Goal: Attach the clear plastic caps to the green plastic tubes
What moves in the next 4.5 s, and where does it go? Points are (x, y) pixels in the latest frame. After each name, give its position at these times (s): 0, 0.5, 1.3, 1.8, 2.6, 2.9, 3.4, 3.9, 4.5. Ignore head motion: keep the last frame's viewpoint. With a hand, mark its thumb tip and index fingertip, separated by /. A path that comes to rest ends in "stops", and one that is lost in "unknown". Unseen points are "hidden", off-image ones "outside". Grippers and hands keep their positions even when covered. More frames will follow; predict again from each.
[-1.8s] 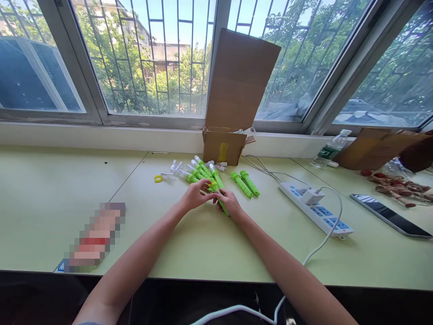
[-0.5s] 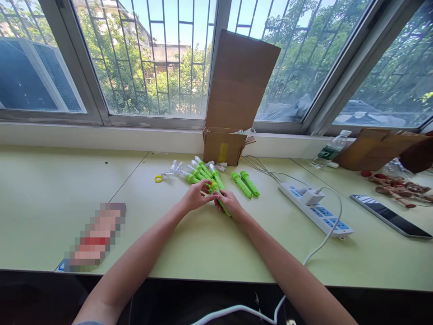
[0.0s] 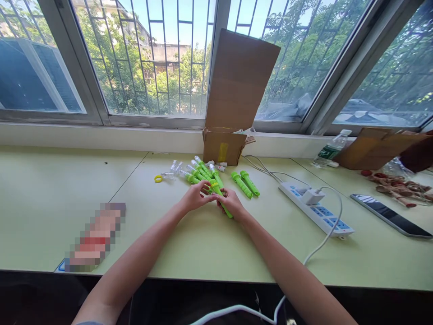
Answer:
left hand: (217, 199)/(212, 187) (217, 198)/(212, 187) (218, 198)/(213, 187) (217, 198)/(212, 187) (218, 204)/(215, 183) (218, 203)/(214, 181) (219, 206)/(215, 181) stops
right hand: (212, 194)/(216, 194) (215, 191)/(215, 200) (217, 190)/(216, 200) (218, 188)/(216, 199) (218, 190)/(214, 192) (215, 192)/(214, 192) (213, 193)/(215, 190) (216, 192)/(215, 189) (220, 188)/(215, 188)

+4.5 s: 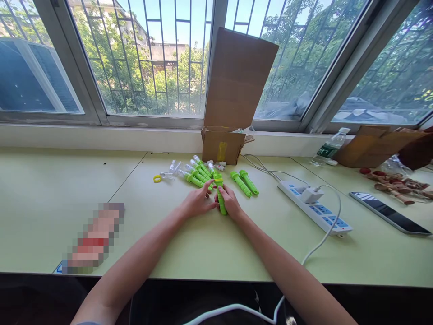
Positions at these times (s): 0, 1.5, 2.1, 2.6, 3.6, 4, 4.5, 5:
green plastic tube: (221, 194) (220, 194) (221, 194) (223, 191) (224, 184) (232, 178) (232, 170) (225, 165)
yellow plastic ring: (219, 180) (218, 179) (218, 180) (222, 177) (222, 175) (231, 171) (230, 162) (223, 160)
left hand: (218, 206)/(215, 181) (218, 207)/(214, 179) (218, 207)/(215, 181) (219, 207)/(217, 190) (218, 208)/(215, 200) stops
right hand: (218, 187)/(214, 188) (216, 189)/(215, 189) (216, 188)/(214, 188) (223, 185)/(217, 183) (219, 187)/(219, 188) (224, 182)/(226, 180) (228, 176)/(227, 173) (223, 170)/(223, 168)

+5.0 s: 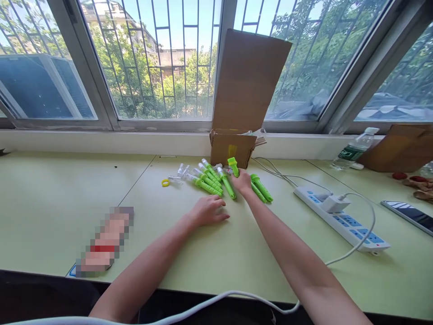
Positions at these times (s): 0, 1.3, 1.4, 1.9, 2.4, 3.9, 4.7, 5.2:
green plastic tube: (235, 169) (227, 172) (226, 172) (229, 170) (230, 173) (221, 196) stops
yellow plastic ring: (232, 163) (223, 168) (222, 168) (225, 166) (227, 166) (216, 193) stops
clear plastic cap: (228, 171) hidden hidden hidden hidden (199, 183) (210, 187) (210, 190)
left hand: (228, 218)/(226, 208) (228, 218)/(225, 209) (228, 218)/(226, 209) (229, 218)/(225, 209) (226, 207)/(224, 203) (205, 182)/(198, 177) (211, 185)/(206, 179) (214, 188)/(209, 180)
right hand: (233, 174)/(233, 172) (228, 177)/(227, 171) (228, 177)/(225, 171) (229, 174)/(229, 171) (226, 175)/(225, 176) (224, 202)/(225, 201) (225, 201)/(226, 203) (223, 202)/(224, 200)

